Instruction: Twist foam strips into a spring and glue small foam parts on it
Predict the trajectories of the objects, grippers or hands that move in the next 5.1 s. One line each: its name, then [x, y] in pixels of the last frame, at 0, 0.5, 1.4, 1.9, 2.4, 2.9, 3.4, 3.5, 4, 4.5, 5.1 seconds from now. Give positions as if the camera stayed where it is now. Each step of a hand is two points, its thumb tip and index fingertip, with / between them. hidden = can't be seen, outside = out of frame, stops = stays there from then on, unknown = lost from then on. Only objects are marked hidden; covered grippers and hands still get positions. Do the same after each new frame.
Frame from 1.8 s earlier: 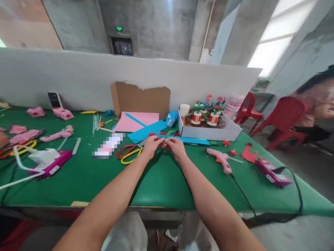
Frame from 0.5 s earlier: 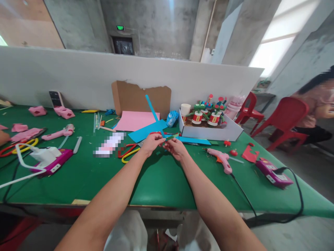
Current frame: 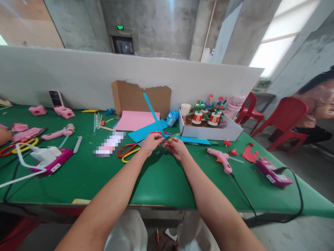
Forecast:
blue foam strip: [154, 114] [154, 115] [173, 113] [178, 116] [181, 123] [189, 126] [187, 128] [189, 128] [192, 129] [192, 130] [140, 152]
green foam strip: [172, 137] [182, 159] [147, 133] [143, 129] [151, 126] [163, 132] [158, 133] [157, 129] [162, 133] [164, 133] [165, 133]

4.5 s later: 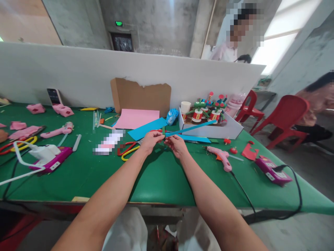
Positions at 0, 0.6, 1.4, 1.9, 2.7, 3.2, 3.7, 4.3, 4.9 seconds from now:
blue foam strip: [192, 128] [140, 150] [139, 132] [138, 133] [139, 130] [144, 122] [148, 120] [150, 116] [156, 113]
green foam strip: [164, 131] [165, 131] [167, 130] [168, 131] [168, 129] [171, 130] [172, 130] [180, 137] [147, 158]

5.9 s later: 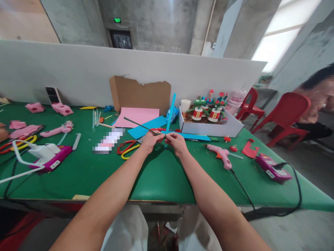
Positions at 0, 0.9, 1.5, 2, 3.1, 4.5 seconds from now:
blue foam strip: [171, 113] [183, 119] [191, 130] [189, 129] [144, 147] [152, 134]
green foam strip: [142, 125] [154, 126] [162, 120] [164, 125] [165, 129] [168, 129]

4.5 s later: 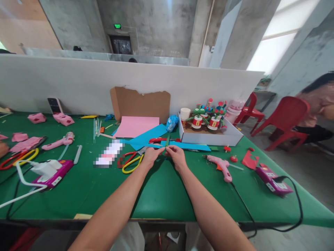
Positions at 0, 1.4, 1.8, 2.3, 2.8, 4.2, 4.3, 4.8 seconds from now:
blue foam strip: [152, 146] [153, 139] [149, 136] [154, 129] [156, 128] [169, 128] stops
green foam strip: [168, 141] [183, 143] [176, 140] [183, 139] [175, 145] [145, 145] stops
left hand: [167, 146]/[163, 151] [164, 154]/[159, 155] [166, 151]/[160, 153] [167, 148]/[163, 151] stops
right hand: [165, 147]/[166, 148] [200, 135]/[196, 135] [162, 151]/[163, 152] [164, 147]/[166, 150] stops

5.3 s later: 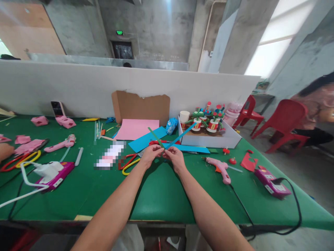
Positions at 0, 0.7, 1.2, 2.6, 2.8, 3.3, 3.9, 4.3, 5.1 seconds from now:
blue foam strip: [181, 136] [185, 146] [185, 143] [186, 145] [170, 155] [147, 163] [145, 150] stops
green foam strip: [156, 137] [156, 139] [160, 141] [162, 141] [162, 141] [162, 144] [166, 141] stops

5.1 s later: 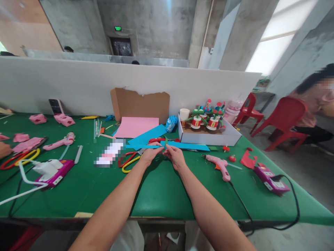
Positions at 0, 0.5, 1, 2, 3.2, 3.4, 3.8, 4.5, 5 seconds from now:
blue foam strip: [145, 147] [144, 148] [148, 136] [153, 131] [158, 125] [163, 126] stops
green foam strip: [166, 142] [169, 140] [173, 136] [180, 142] [184, 131] [187, 139] [182, 147] [186, 142] [193, 138]
left hand: [166, 146]/[162, 149] [166, 146]/[163, 150] [167, 147]/[162, 149] [163, 147]/[158, 150] [170, 137]/[165, 141] [174, 143]/[172, 144] [173, 140]/[174, 142] stops
right hand: [165, 144]/[165, 148] [165, 146]/[166, 147] [163, 148]/[166, 150] [179, 139]/[178, 144] [170, 141]/[169, 138] [169, 141]/[167, 139] stops

